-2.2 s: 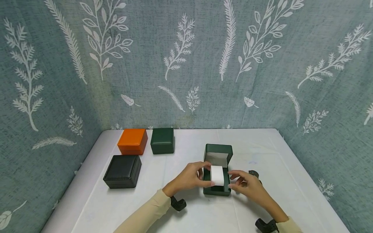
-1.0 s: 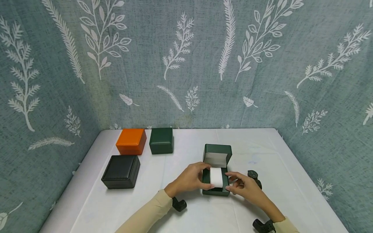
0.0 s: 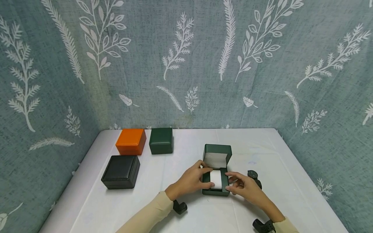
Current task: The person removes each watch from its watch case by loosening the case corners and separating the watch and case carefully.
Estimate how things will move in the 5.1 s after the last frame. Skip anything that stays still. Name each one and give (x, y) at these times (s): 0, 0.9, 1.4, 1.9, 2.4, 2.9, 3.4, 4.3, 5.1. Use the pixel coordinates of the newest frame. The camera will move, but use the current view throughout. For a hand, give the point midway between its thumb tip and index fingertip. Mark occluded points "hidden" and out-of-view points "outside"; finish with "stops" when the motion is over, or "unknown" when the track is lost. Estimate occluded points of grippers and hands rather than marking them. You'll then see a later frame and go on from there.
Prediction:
left hand: (209, 176) (198, 177) stops
right hand: (221, 180) (229, 155) (226, 150) (224, 150) (225, 153) (221, 163) (221, 173) (219, 181) (221, 180)

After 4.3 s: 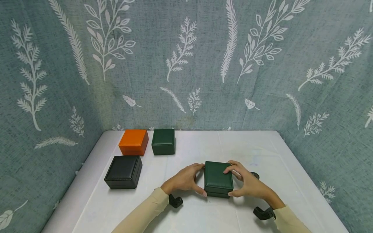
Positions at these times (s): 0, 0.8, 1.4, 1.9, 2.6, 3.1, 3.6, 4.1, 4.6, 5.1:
green watch box: (219, 179) (218, 179) (225, 159) (233, 147) (235, 143) stops
left hand: (201, 178) (202, 178) (209, 158) (218, 146) (220, 142) (221, 143) (221, 144) (218, 151) (209, 160) (201, 168)
right hand: (221, 182) (223, 181) (230, 163) (237, 151) (237, 145) (238, 146) (238, 147) (243, 147) (242, 150) (228, 164)

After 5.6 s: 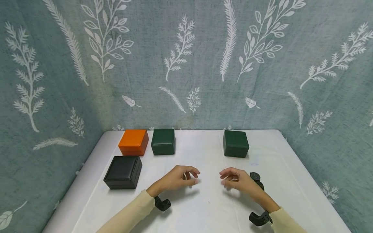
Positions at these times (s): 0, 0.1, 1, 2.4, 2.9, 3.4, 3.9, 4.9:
left hand: (194, 178) (194, 178) (185, 173) (118, 148) (105, 158) (105, 168) (107, 168) (108, 171)
right hand: (216, 177) (215, 179) (209, 179) (173, 179) (157, 185) (146, 185) (137, 184) (132, 180)

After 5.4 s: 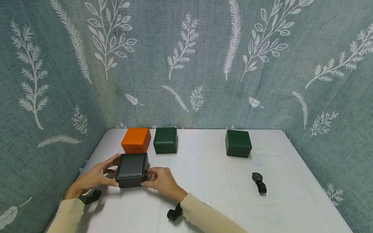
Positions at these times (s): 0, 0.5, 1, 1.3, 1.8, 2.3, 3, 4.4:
black watch box: (132, 170) (145, 167) (166, 169) (177, 169) (194, 173) (204, 177) (205, 179) (206, 179)
left hand: (117, 166) (130, 164) (151, 167) (162, 167) (180, 170) (190, 174) (191, 176) (191, 180)
right hand: (140, 178) (154, 175) (173, 177) (184, 178) (200, 182) (209, 186) (212, 188) (208, 177)

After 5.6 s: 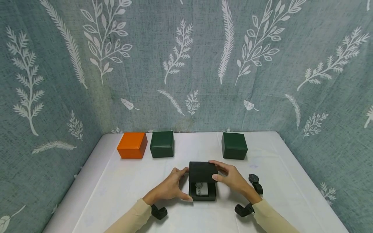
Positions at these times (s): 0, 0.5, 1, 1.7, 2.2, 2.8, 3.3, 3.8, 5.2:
left hand: (187, 182) (187, 182) (186, 183) (186, 183) (186, 183) (187, 183) (186, 180) (192, 184) (194, 185)
right hand: (206, 167) (207, 160) (206, 157) (209, 156) (209, 171) (206, 181) stops

